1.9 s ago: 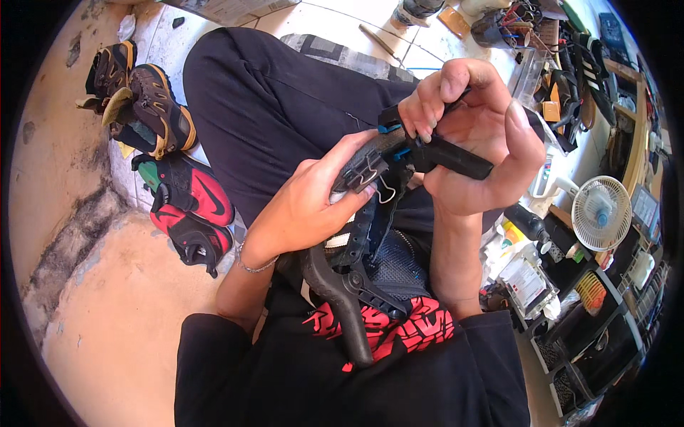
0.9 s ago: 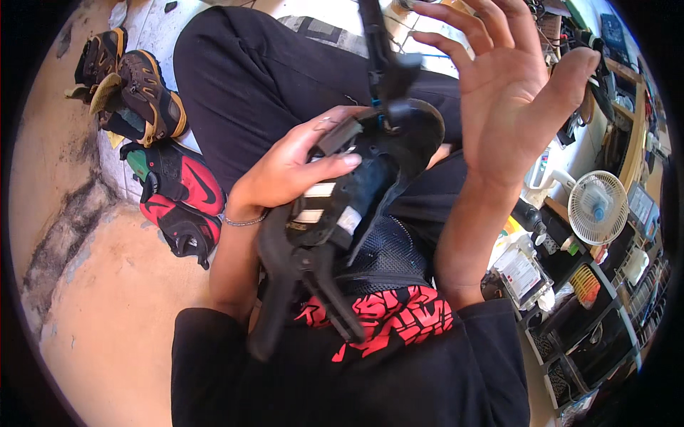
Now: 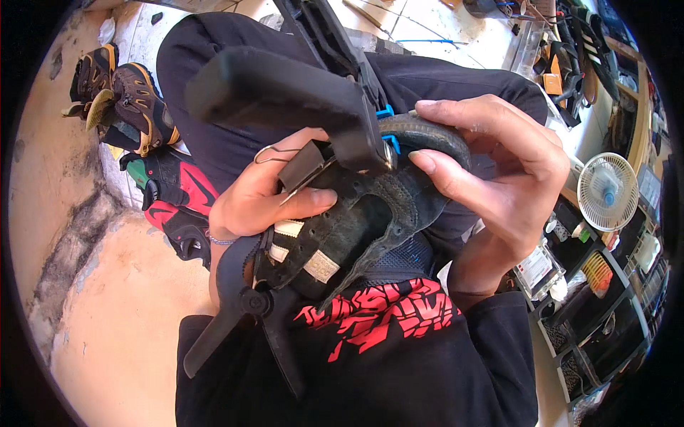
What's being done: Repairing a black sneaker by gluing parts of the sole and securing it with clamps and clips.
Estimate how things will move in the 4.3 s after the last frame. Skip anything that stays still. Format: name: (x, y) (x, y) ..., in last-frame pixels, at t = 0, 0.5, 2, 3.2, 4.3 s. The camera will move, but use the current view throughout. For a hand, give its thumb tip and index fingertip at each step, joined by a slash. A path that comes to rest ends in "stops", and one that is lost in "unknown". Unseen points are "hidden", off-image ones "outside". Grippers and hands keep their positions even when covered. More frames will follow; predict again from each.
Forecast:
black sneaker with white stripes: (358, 213) (359, 220) (364, 248) (419, 235) (400, 210)
black spring clamp with blue tips: (337, 96) (337, 101) (352, 139) (331, 176) (311, 95)
black spring clamp: (254, 301) (254, 309) (269, 335) (325, 347) (320, 331)
black binder clip: (301, 167) (302, 173) (304, 206) (283, 229) (310, 186)
left hand: (330, 200)/(349, 138) (329, 207)/(337, 142) (328, 231)/(352, 168) (327, 221)/(335, 161) (347, 191)/(355, 131)
right hand: (428, 159)/(434, 106) (431, 156)/(429, 125) (419, 183)/(429, 166) (479, 251)/(504, 175) (461, 144)/(493, 110)

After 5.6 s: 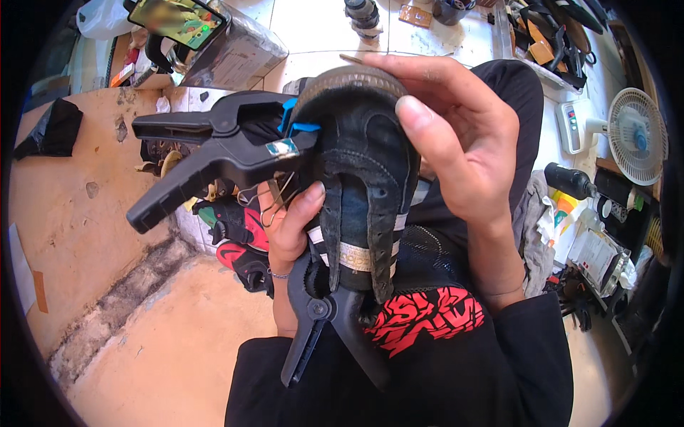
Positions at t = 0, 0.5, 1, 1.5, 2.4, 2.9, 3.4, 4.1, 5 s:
black sneaker with white stripes: (358, 181) (363, 180) (354, 89) (422, 208) (406, 189) (408, 195) (412, 197) (412, 193) (418, 182)
black spring clamp with blue tips: (230, 139) (223, 131) (225, 75) (348, 249) (348, 235) (351, 237) (350, 237) (353, 231) (355, 221)
black spring clamp: (318, 310) (329, 315) (398, 209) (477, 264) (451, 222) (450, 223) (453, 223) (455, 219) (473, 223)
black binder clip: (276, 192) (274, 192) (278, 113) (385, 247) (379, 221) (381, 222) (383, 220) (383, 216) (391, 214)
left hand: (318, 178)/(307, 127) (320, 189)/(303, 143) (322, 100)/(308, 77) (339, 187)/(334, 179) (372, 180)/(362, 166) (369, 182)/(364, 162) (363, 183)/(370, 158) (370, 176)/(369, 149) (373, 161)/(373, 153)
right hand: (388, 119)/(378, 63) (388, 97)/(377, 53) (327, 4)/(314, 14) (375, 172)/(364, 165) (395, 180)/(376, 156) (388, 179)/(377, 156) (386, 173)/(378, 157) (389, 165)/(386, 149) (403, 168)/(381, 145)

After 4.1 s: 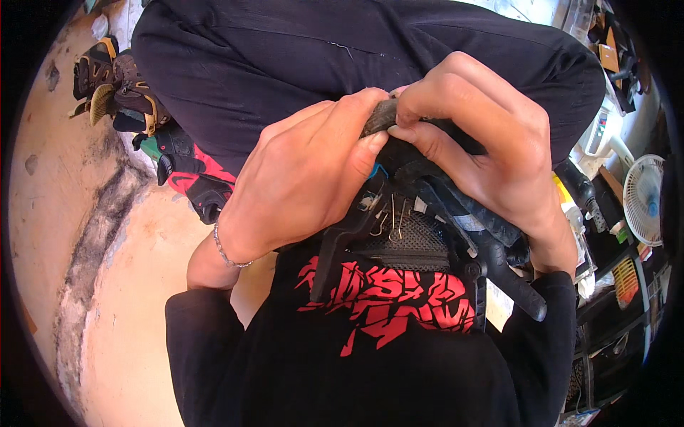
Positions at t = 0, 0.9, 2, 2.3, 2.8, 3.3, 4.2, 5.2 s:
black sneaker with white stripes: (438, 190) (446, 170) (458, 191) (466, 200) (460, 179) (450, 152) (463, 142) (448, 151)
black spring clamp with blue tips: (342, 230) (345, 212) (354, 223) (347, 224) (338, 185) (321, 150) (347, 149) (339, 161)
black spring clamp: (486, 258) (500, 260) (496, 268) (493, 275) (469, 249) (449, 220) (500, 234) (468, 249)
black binder clip: (389, 213) (400, 207) (402, 216) (400, 225) (385, 196) (376, 161) (395, 158) (393, 177)
left hand: (377, 138)/(383, 95) (383, 110)/(382, 94) (389, 114)/(404, 89) (387, 122)/(396, 99) (382, 109)/(371, 82) (381, 75)/(377, 51) (384, 81)/(395, 49) (375, 71)/(395, 50)
right hand: (411, 129)/(418, 113) (437, 150)/(416, 109) (427, 163)/(410, 92) (423, 172)/(411, 116) (461, 111)/(443, 91) unknown

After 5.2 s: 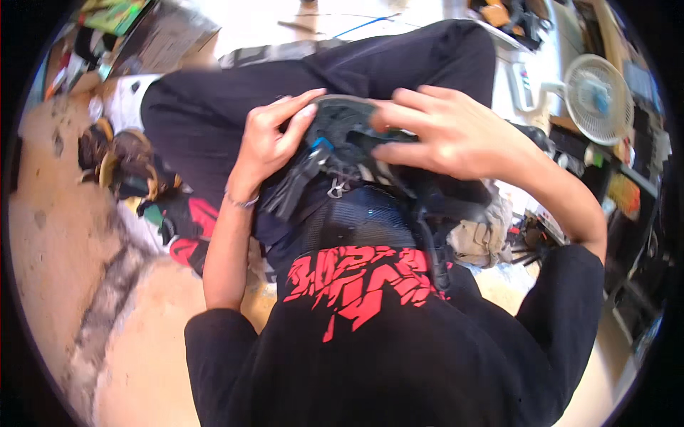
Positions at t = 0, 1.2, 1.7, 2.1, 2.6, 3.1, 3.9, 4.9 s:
black sneaker with white stripes: (374, 144) (351, 143) (357, 142) (380, 145) (288, 146) (291, 127) (295, 148) (294, 151)
black spring clamp with blue tips: (299, 179) (262, 171) (265, 171) (273, 190) (238, 210) (243, 207) (249, 202) (253, 209)
black spring clamp: (427, 213) (348, 195) (356, 195) (413, 201) (404, 188) (389, 167) (382, 183) (375, 175)
black binder clip: (342, 179) (304, 169) (309, 167) (323, 180) hidden hidden hidden (272, 192)
white tissue: hidden (515, 185) (539, 189) (577, 197) (299, 177) (322, 145) hidden hidden
left hand: (308, 113)/(317, 94) (286, 115)/(288, 86) (290, 118)/(291, 88) (285, 103)/(293, 89) (215, 148)/(212, 132) (278, 139)/(279, 141) (316, 203)/(308, 195) (209, 124)/(238, 111)
right hand: (403, 161)/(393, 148) (515, 168)/(516, 171) (542, 186)/(542, 177) (584, 191)/(570, 179) (319, 182)/(308, 156) (316, 146)/(320, 133) (320, 151)/(311, 141) (321, 152)/(317, 137)

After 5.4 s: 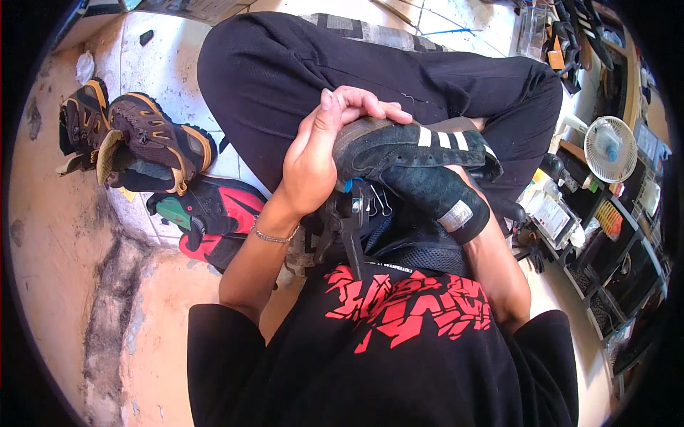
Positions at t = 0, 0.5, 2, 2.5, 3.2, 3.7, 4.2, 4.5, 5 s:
black sneaker with white stripes: (415, 160) (415, 165) (418, 167) (421, 159) (431, 153) (424, 151) (417, 160) (420, 169) (427, 169)
black spring clamp with blue tips: (347, 219) (343, 222) (350, 229) (350, 227) (372, 219) (371, 215) (375, 232) (383, 239) (388, 242)
black spring clamp: (504, 211) (501, 214) (497, 210) (492, 205) (486, 176) (488, 179) (487, 193) (493, 198) (496, 206)
black binder clip: (376, 197) (378, 200) (382, 203) (382, 195) (401, 195) (400, 193) (401, 198) (404, 200) (406, 203)
left hand: (317, 86)/(382, 111) (333, 69)/(392, 114) (352, 72)/(380, 102) (351, 67)/(378, 99) (382, 136)/(370, 92) (372, 136)/(359, 95) (389, 166)/(370, 126) (385, 162)/(378, 132) (390, 164)/(388, 134)

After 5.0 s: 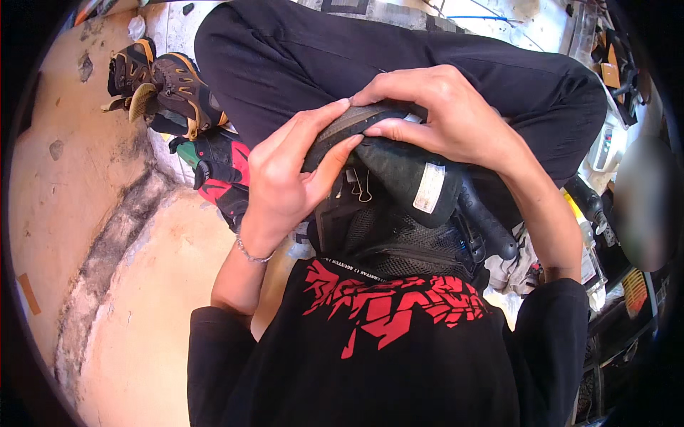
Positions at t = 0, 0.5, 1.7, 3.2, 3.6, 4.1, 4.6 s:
black sneaker with white stripes: (393, 152) (410, 159) (435, 121) (431, 121) (438, 122) (438, 118) (441, 125)
black spring clamp with blue tips: (326, 219) (327, 229) (335, 164) (332, 169) (334, 170) (335, 165) (331, 187)
black spring clamp: (476, 219) (478, 218) (465, 190) (463, 190) (463, 187) (466, 185) (466, 192)
left hand: (352, 139)/(346, 106) (358, 129)/(351, 104) (358, 86)/(360, 63) (358, 89)/(359, 66) (362, 88)/(363, 65) (362, 86)/(363, 63) (362, 89)/(367, 69)

